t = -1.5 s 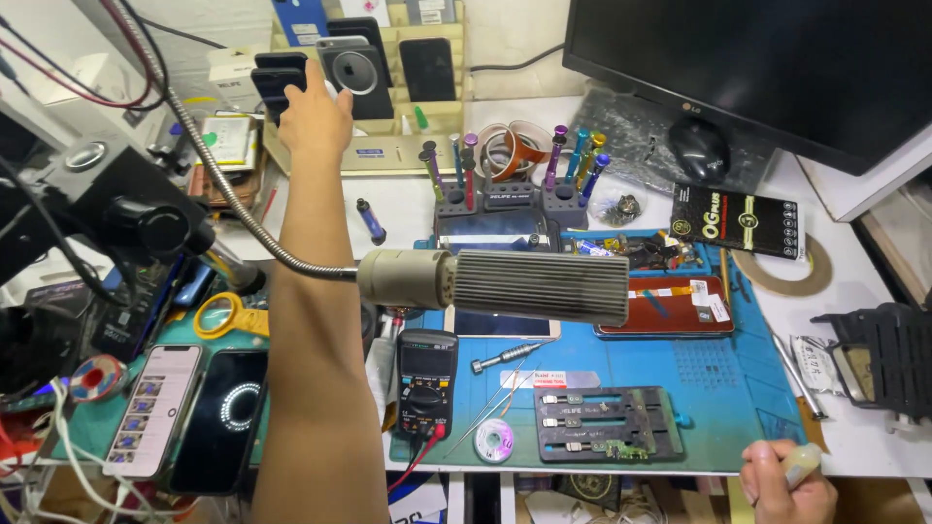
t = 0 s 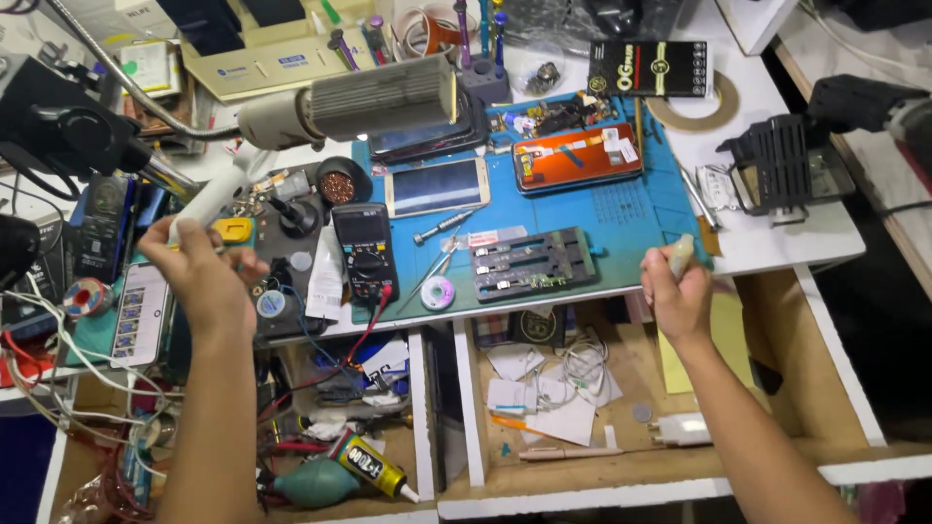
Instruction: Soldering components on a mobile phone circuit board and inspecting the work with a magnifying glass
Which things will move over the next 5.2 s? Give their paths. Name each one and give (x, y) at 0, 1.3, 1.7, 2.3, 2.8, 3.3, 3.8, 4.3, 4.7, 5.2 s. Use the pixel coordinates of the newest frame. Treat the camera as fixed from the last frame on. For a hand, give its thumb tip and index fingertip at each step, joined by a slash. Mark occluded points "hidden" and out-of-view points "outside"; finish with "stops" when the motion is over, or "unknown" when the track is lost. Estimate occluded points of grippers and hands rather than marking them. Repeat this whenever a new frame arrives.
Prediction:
white handheld magnifying glass: (218, 191) (538, 305) (540, 304) (541, 303) (541, 304) (541, 302) (542, 302) (542, 302) (528, 297) (582, 303)
yellow Amtech flux syringe: (674, 263) (673, 265) (643, 286) (635, 289) (631, 290) (631, 295) (630, 294) (629, 291) (641, 285) (610, 330)
left hand: (184, 223)/(185, 227) (529, 334)/(518, 309) (527, 330)/(515, 305) (528, 327)/(518, 301) (527, 329)/(515, 301) (525, 325)/(512, 301) (525, 327)/(513, 300) (522, 326)/(512, 298) (514, 336)/(496, 306) (570, 358)/(562, 318)
right hand: (654, 254)/(648, 278) (657, 254)/(640, 266) (621, 279)/(611, 290) (616, 286)/(585, 277) (611, 292)/(581, 278) (610, 297)/(582, 282) (609, 294)/(582, 281) (607, 292)/(582, 280) (626, 288)/(589, 288) (607, 333)/(540, 321)

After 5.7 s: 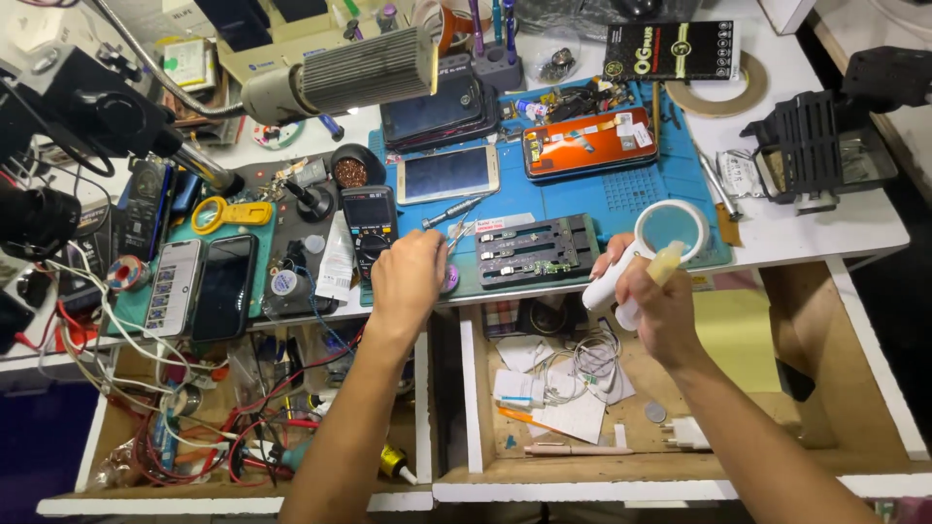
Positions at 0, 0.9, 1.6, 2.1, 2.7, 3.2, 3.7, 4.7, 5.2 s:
white handheld magnifying glass: (647, 252) (661, 250) (684, 242) (687, 244) (686, 247) (672, 265) (656, 264) (647, 272) (645, 272)
yellow Amtech flux syringe: (651, 281) (666, 272) (678, 271) (681, 273) (684, 283) (659, 300) (635, 302) (626, 309) (624, 311)
curved metal tweezers: (453, 236) (461, 231) (461, 229) (468, 202) (504, 324) (548, 351) (552, 325) (565, 317) (564, 318)
left hand: (441, 248)/(440, 248) (451, 220)/(458, 219) (443, 250)/(441, 246) (449, 220)/(450, 215) (535, 325)/(542, 322) (548, 348)/(549, 351) (532, 341)/(550, 311) (546, 322)/(555, 317) (547, 325)/(558, 316)
right hand: (630, 267)/(624, 303) (659, 257)/(635, 298) (659, 252)/(652, 291) (664, 251)/(651, 290) (671, 263)/(653, 294) (634, 278)/(636, 270) (607, 290)/(624, 302) (608, 291)/(636, 311) (601, 298)/(627, 316)

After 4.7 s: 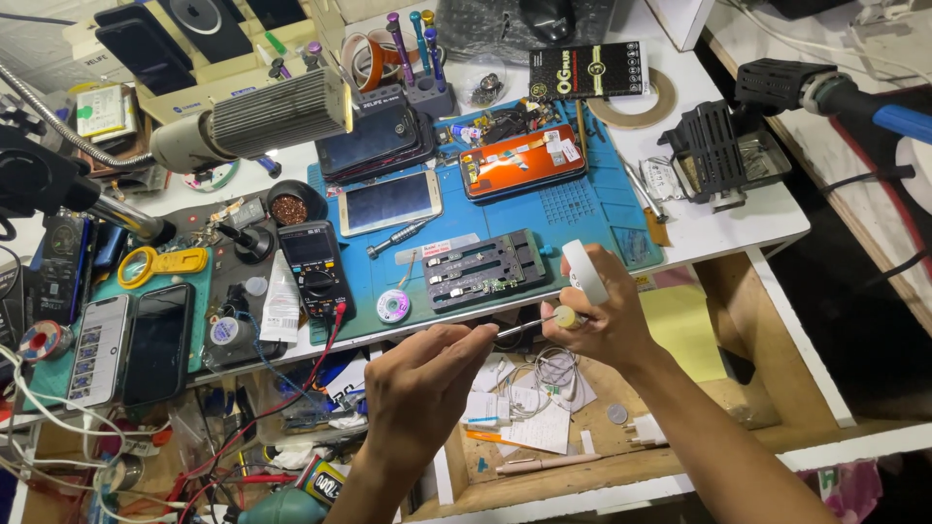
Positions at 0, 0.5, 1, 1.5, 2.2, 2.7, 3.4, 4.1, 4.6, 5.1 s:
white handheld magnifying glass: (581, 279) (579, 280) (583, 277) (614, 253) (612, 250) (612, 250) (601, 267) (531, 285) (518, 298) (512, 295)
yellow Amtech flux syringe: (566, 317) (565, 319) (572, 313) (609, 289) (609, 288) (609, 289) (594, 308) (565, 287) (552, 298) (545, 297)
curved metal tweezers: (510, 332) (509, 332) (498, 316) (463, 306) (480, 304) stops
left hand: (485, 340)/(492, 334) (487, 342)/(496, 333) (486, 337)/(489, 319) (465, 316)/(466, 309) (476, 315)/(478, 309) (476, 315)/(477, 311) (475, 320)/(477, 300) stops
right hand: (549, 302)/(575, 318) (543, 309)/(568, 323) (554, 300)/(573, 311) (573, 277)/(604, 305) (573, 281)/(600, 303) (574, 283)/(599, 304) (558, 296)/(587, 316) (544, 293)/(544, 328) (533, 306)/(537, 340) (525, 302)/(529, 337)

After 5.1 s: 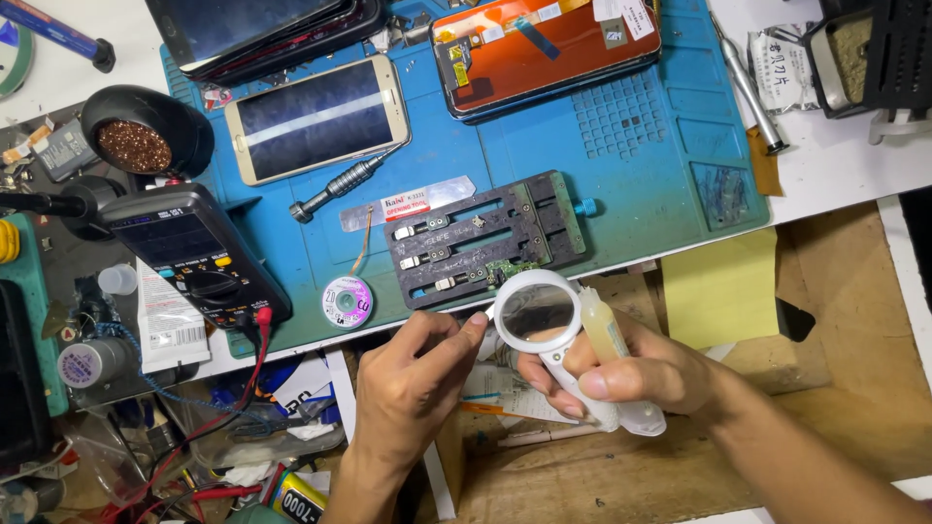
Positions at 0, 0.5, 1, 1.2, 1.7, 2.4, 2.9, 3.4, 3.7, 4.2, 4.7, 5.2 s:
white handheld magnifying glass: (552, 344) (550, 343) (550, 342) (550, 342) (550, 342) (551, 342) (551, 342) (551, 342) (550, 342) (556, 346) (563, 327) (550, 340)
yellow Amtech flux syringe: (615, 354) (611, 354) (612, 354) (613, 353) (612, 355) (612, 354) (613, 354) (613, 354) (613, 354) (618, 358) (604, 368) (582, 388)
curved metal tweezers: (486, 314) (488, 314) (487, 315) (488, 314) (489, 316) (490, 315) (489, 314) (489, 313) (489, 315) (446, 299) (461, 389) (481, 417)
left hand: (467, 339)/(480, 319) (464, 342)/(479, 318) (467, 339)/(481, 317) (467, 338)/(481, 317) (469, 336)/(483, 316) (473, 337)/(484, 317) (467, 339)/(481, 317) (467, 336)/(483, 314) (473, 336)/(487, 314) (442, 329)/(438, 311) (441, 412)/(430, 407) (456, 433)/(461, 420)
right hand: (586, 383)/(581, 411) (586, 385)/(616, 397) (585, 384)/(610, 398) (585, 383)/(602, 407) (588, 385)/(612, 398) (587, 382)/(611, 394) (588, 385)/(616, 399) (588, 385)/(614, 394) (587, 385)/(599, 404) (592, 392)/(614, 399) (576, 406)/(625, 410) (559, 410)/(612, 414)

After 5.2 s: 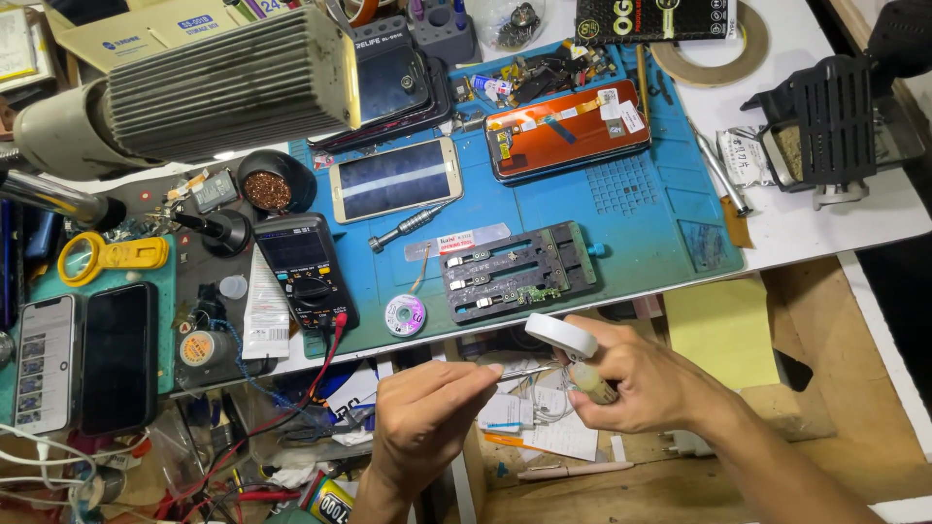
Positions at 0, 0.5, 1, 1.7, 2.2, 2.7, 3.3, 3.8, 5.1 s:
white handheld magnifying glass: (565, 344) (562, 343) (561, 344) (561, 342) (561, 343) (567, 338) (593, 339) (565, 343) (566, 343)
yellow Amtech flux syringe: (591, 383) (588, 384) (586, 383) (586, 382) (586, 383) (594, 374) (647, 354) (613, 364) (613, 364)
curved metal tweezers: (513, 374) (518, 376) (518, 378) (517, 377) (518, 378) (507, 365) (505, 325) (505, 319) (498, 308)
left hand: (494, 386)/(499, 374) (497, 386)/(503, 377) (499, 383)/(502, 377) (498, 382)/(500, 379) (503, 385)/(502, 380) (490, 380)/(492, 364) (486, 341)/(500, 324) (482, 333)/(501, 319) (479, 332)/(485, 314)
right hand: (572, 401)/(616, 405) (568, 402)/(610, 409) (568, 403)/(615, 409) (566, 400)/(628, 398) (566, 401)/(629, 399) (578, 399)/(602, 405) (613, 380)/(558, 348) (583, 375)/(603, 400) (583, 378)/(615, 389)

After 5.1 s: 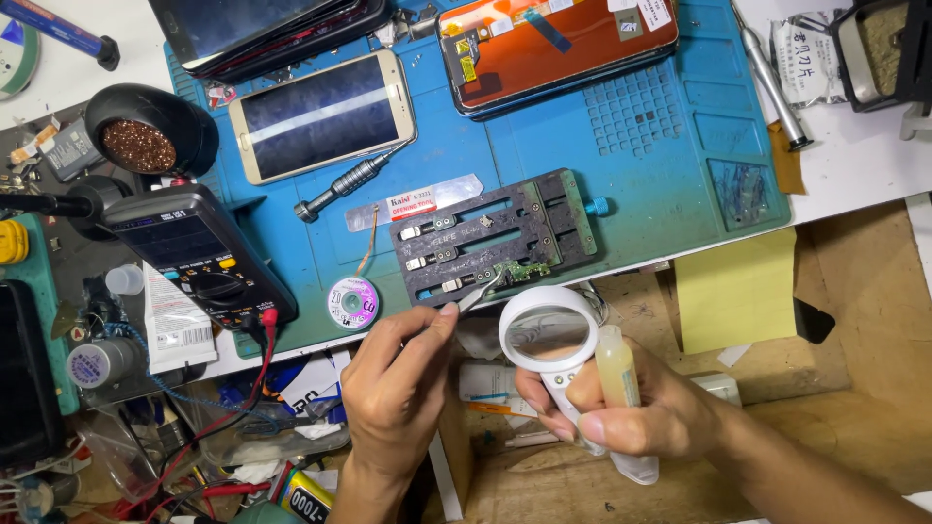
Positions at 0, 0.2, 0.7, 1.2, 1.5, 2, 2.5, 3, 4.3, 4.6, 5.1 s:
white handheld magnifying glass: (558, 364) (558, 366) (563, 372) stops
yellow Amtech flux syringe: (623, 397) (624, 400) (629, 403) (632, 406) stops
curved metal tweezers: (466, 301) (442, 304) (393, 308) (322, 399) (323, 373) (416, 367) (433, 376) (448, 385) (431, 326) (436, 318) (433, 315)
left hand: (443, 334)/(449, 312) (432, 326)/(434, 310) (401, 341)/(406, 317) (331, 391)/(320, 356) (347, 367)/(344, 331) (449, 349)/(454, 325) (480, 342)/(487, 326) (479, 343)/(494, 329) (460, 319)/(472, 303) (465, 311)/(475, 298) (457, 310)/(467, 298)
right hand: (581, 430)/(624, 423) (584, 432)/(627, 426) (587, 436)/(632, 433) (591, 441)/(632, 436) stops

